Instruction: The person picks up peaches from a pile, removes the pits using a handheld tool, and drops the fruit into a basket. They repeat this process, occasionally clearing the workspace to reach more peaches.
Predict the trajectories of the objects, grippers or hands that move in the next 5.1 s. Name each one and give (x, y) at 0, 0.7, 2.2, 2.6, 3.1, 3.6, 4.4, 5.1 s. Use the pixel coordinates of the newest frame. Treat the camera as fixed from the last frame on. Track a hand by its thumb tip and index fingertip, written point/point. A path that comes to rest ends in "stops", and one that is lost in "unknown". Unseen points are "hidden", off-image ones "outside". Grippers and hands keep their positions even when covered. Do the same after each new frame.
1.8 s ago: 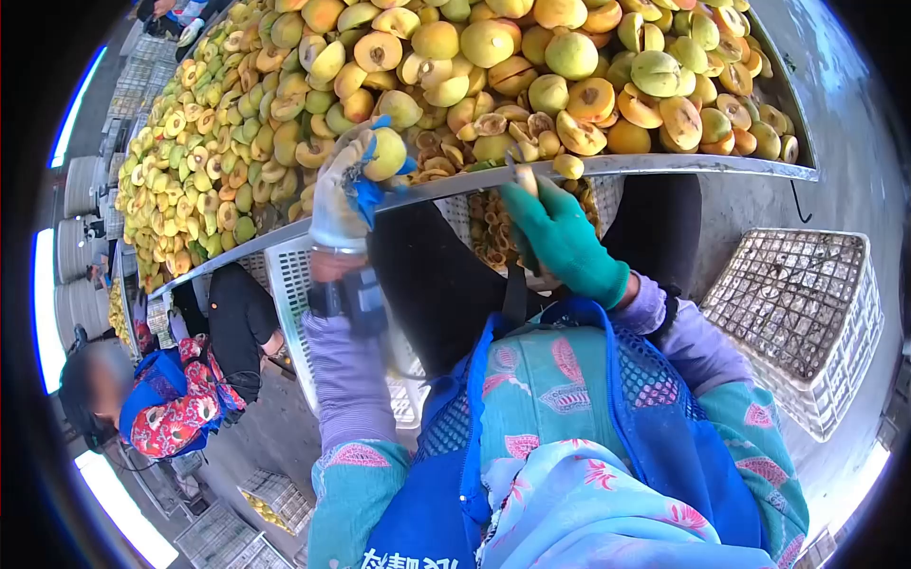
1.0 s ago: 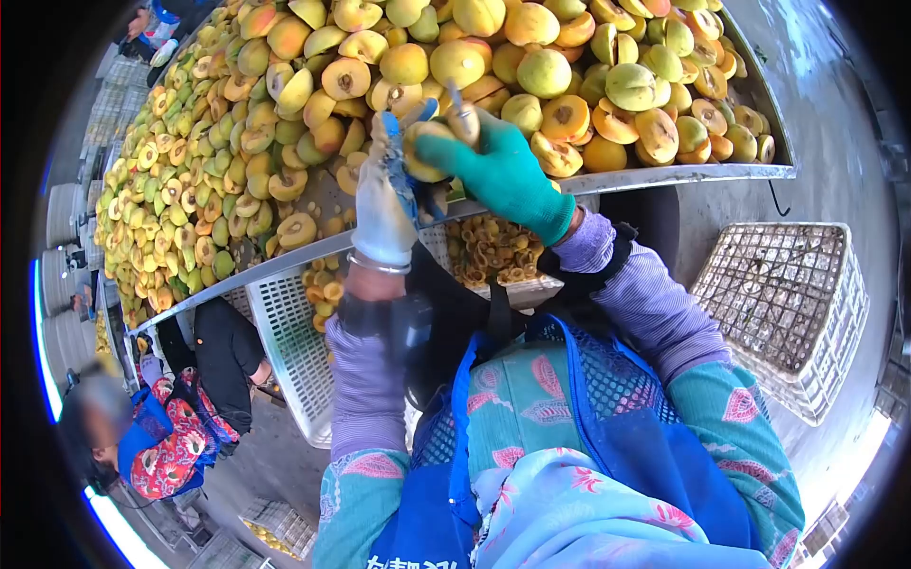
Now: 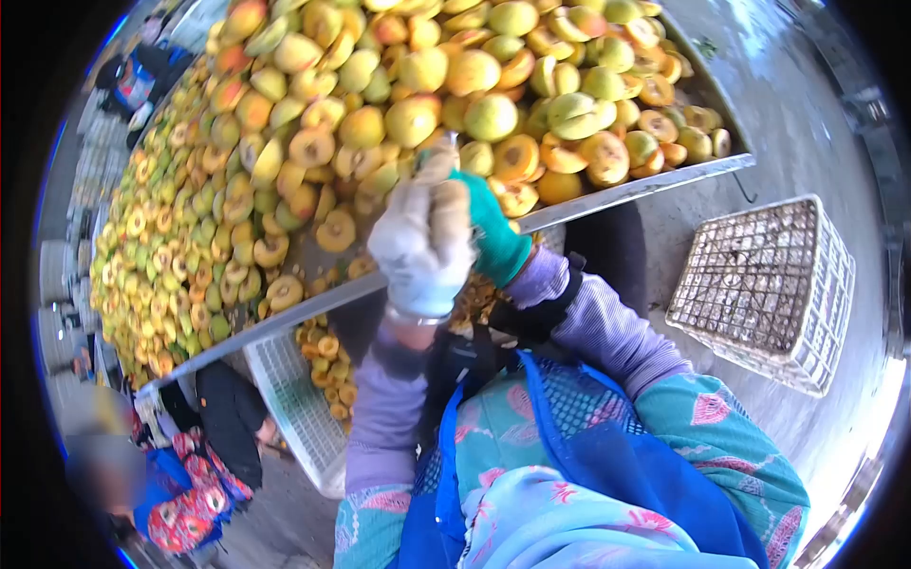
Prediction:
wooden-handled pitting tool: (453, 154) (453, 239) (465, 304) (434, 256) (427, 260) (440, 253) (444, 285) (447, 299)
yellow-green peach: (431, 156) (420, 229) hidden hidden hidden hidden hidden hidden
yellow peach half: (336, 230) (336, 230) (336, 230) (344, 237) (402, 254) (414, 243) (437, 234) hidden
left hand: (428, 184)/(430, 152) (395, 205)/(414, 181) (302, 288)/(308, 284) (356, 231)/(342, 224) (363, 226)/(397, 212) (388, 216)/(404, 203) (422, 191)/(451, 208) (297, 278)/(269, 285)
right hand: (427, 199)/(427, 165) (445, 261)/(463, 247) (452, 286)/(452, 321) (432, 268)/(444, 278) (423, 278)/(440, 268) (431, 272)/(439, 251) (435, 250)/(434, 297) (439, 300)/(448, 327)

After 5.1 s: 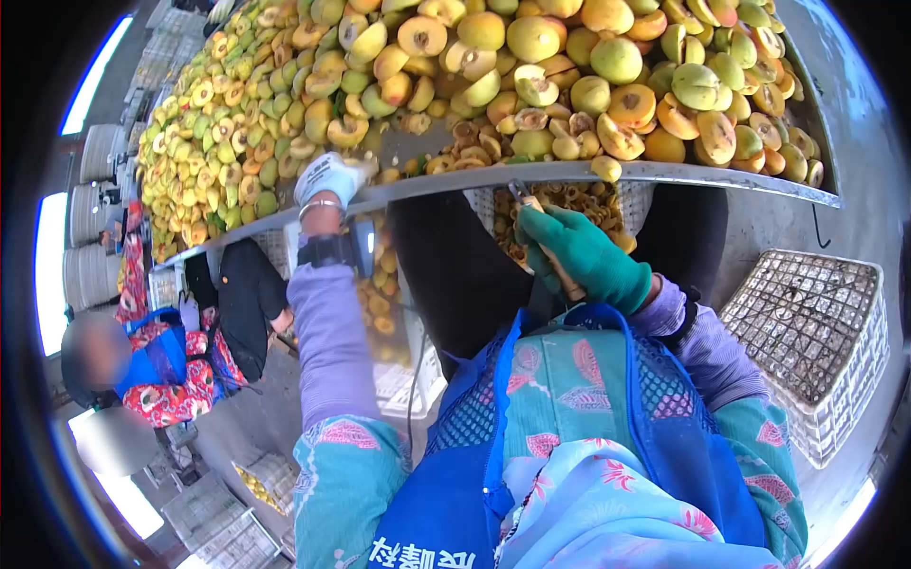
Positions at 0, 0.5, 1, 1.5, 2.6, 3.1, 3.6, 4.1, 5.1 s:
wooden-handled pitting tool: (535, 213) (503, 165) (522, 170) (538, 201) (558, 182) (584, 212) (586, 145) (564, 152) (540, 170)
yellow peach half: (362, 165) (482, 149) (524, 139) (545, 141) hidden hidden hidden hidden hidden
pale green peach half: (535, 88) (535, 88) (535, 88) (535, 88) (535, 88) (529, 115) (521, 146) (540, 133) (534, 146)
left hand: (367, 163)/(334, 166) (439, 114)/(488, 117) (495, 98)/(512, 101) (535, 92)/(547, 110) (513, 85)/(563, 110) (543, 81)/(493, 86) (515, 120)/(528, 114) (520, 104)/(526, 104) (521, 95)/(542, 111)
right hand: (527, 211)/(526, 244) (492, 180)/(505, 179) (511, 169)/(498, 184) (538, 157)/(523, 214) (567, 150)/(561, 193) (578, 184)/(571, 228) (551, 165)/(568, 166) (533, 172)/(550, 161) (528, 188)/(539, 177)

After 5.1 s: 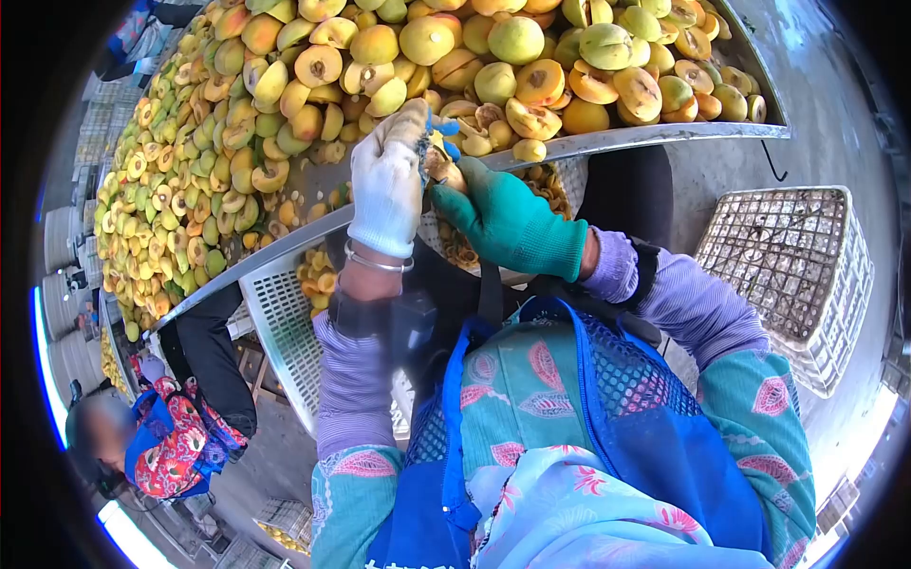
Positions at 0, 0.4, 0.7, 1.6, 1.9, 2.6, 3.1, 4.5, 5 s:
wooden-handled pitting tool: (448, 175) (449, 192) (452, 196) (484, 215) (485, 167) (455, 165) (428, 172) (450, 232) (450, 203)
yellow-orange peach half: (386, 98) (386, 98) (386, 98) (386, 98) (400, 107) (393, 158) (410, 161) (437, 163) (448, 154)
left hand: (408, 106)/(438, 115) (435, 122)/(447, 133) (437, 116)/(455, 126) (361, 80)/(349, 133) (412, 107)/(380, 96) (355, 136)/(390, 118) (372, 131)/(403, 119) (427, 118)/(441, 126) (436, 104)/(465, 124)
right hand: (438, 198)/(452, 182) (432, 211)/(444, 192) (432, 201)/(434, 207) (467, 193)/(472, 233) (472, 178)/(477, 201) (448, 188)/(471, 186) (425, 183)/(432, 187) (432, 182)/(430, 243) (446, 164)/(440, 216)

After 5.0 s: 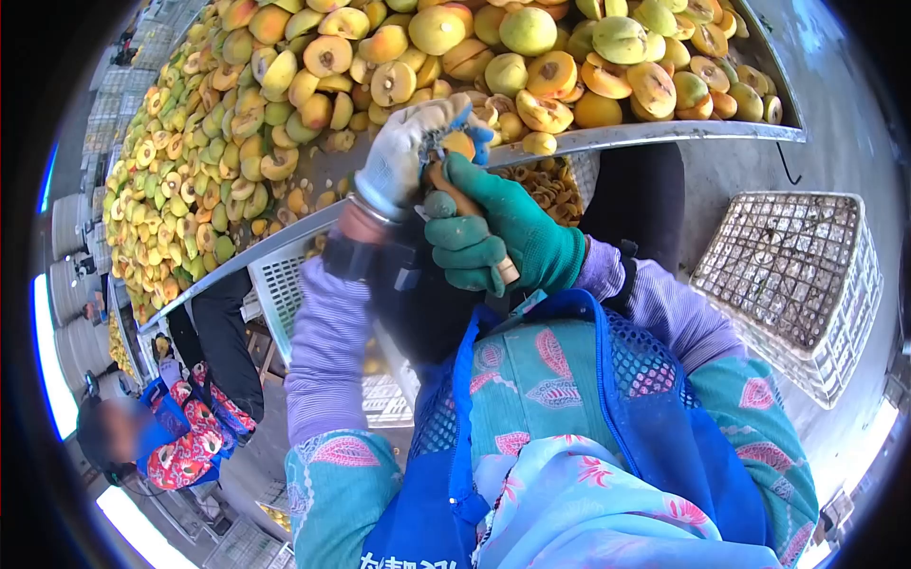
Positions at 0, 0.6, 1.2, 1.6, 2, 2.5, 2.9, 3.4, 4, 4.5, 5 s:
wooden-handled pitting tool: (455, 196) (484, 205) (434, 141) (437, 151) (450, 157) (460, 220) (449, 195) (484, 239) (425, 159) (434, 166) (431, 187)
yellow peach half: (393, 84) (400, 106) (407, 126) (418, 128) (453, 124) (461, 149) (430, 143) hidden hidden hidden hidden
yellow-green peach half: hidden hidden hidden hidden hidden hidden (381, 109) (381, 109) (386, 152) (422, 142) (410, 141)
left hand: (444, 95)/(473, 115) (394, 85)/(353, 85) (361, 115)/(413, 91) (383, 101)/(409, 94) (436, 85)/(445, 96) (458, 111)/(466, 111) (395, 104)/(442, 114) (296, 196)/(302, 216) (349, 124)/(391, 107) (383, 106)/(419, 107) (359, 125)/(409, 122)
right hand: (453, 157)/(445, 209) (469, 180)/(470, 221) (426, 153)/(444, 154) (429, 164)/(439, 169) (440, 158)/(434, 194) (453, 165)/(444, 225) (448, 158)/(448, 207) (459, 202)/(461, 248) (420, 169)/(444, 167) (427, 179)/(439, 185) (442, 165)/(440, 217)

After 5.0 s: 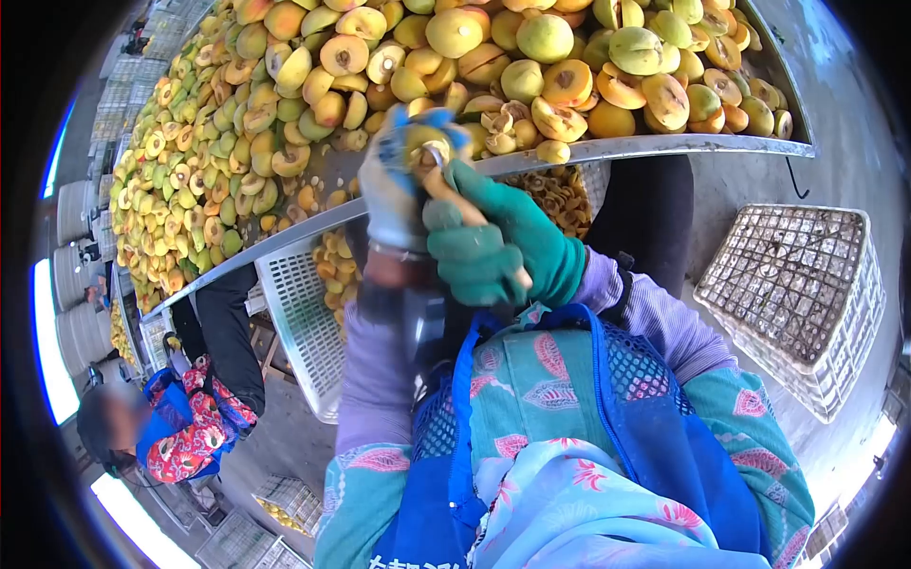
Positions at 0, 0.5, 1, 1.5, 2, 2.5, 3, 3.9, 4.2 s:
wooden-handled pitting tool: (447, 193) (499, 181) (449, 151) (441, 164) (502, 229) (443, 152) (457, 163) (500, 233) (539, 184)
yellow peach half: (408, 84) (420, 109) (431, 133) (437, 136) hidden hidden hidden hidden hidden
orange peach half: hidden hidden (384, 93) (384, 93) (384, 93) (417, 138) (439, 138) hidden hidden
left hand: (375, 127)/(425, 126) (424, 65)/(389, 72) (391, 107)/(422, 95) (405, 99)/(433, 97) (324, 184)/(318, 186) (400, 111)/(411, 108) (387, 111)/(433, 108) (318, 195)/(292, 196) (448, 126)/(424, 109)
right hand: (458, 171)/(455, 224) (488, 177)/(488, 219) (437, 160)/(449, 169) (430, 173)/(438, 213) (488, 189)/(483, 233) (441, 163)/(462, 161) (445, 180)/(463, 185) (490, 202)/(496, 248) (536, 152)/(524, 197)

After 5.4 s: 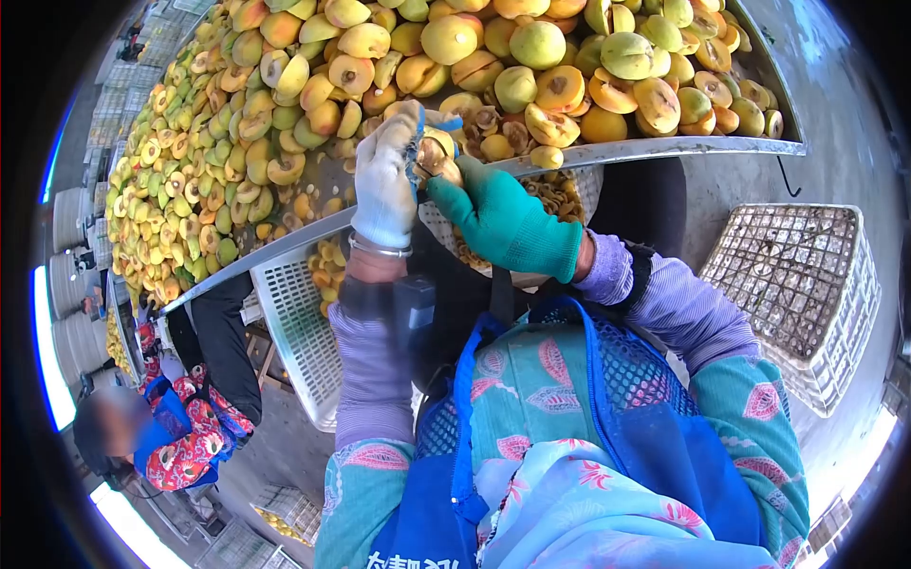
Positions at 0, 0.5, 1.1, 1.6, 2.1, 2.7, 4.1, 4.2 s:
wooden-handled pitting tool: (446, 171) (465, 139) (461, 159) (450, 172) (467, 172) (477, 202) (467, 174) (469, 171)
yellow-orange peach half: (436, 149) (433, 140) (434, 143) (448, 143) (467, 145) (471, 138) hidden hidden
left hand: (397, 111)/(435, 113) (394, 110)/(416, 100) (399, 118)/(419, 103) (421, 110)/(424, 111) (438, 99)/(474, 110) (456, 90)/(481, 100) (390, 130)/(421, 114) (396, 132)/(422, 119)
right hand: (431, 182)/(445, 183) (454, 156)/(453, 179) (452, 169)/(456, 184) (437, 179)/(434, 194) (459, 173)/(451, 223) (459, 160)/(459, 215) (458, 195)/(472, 193) (458, 191)/(469, 186)

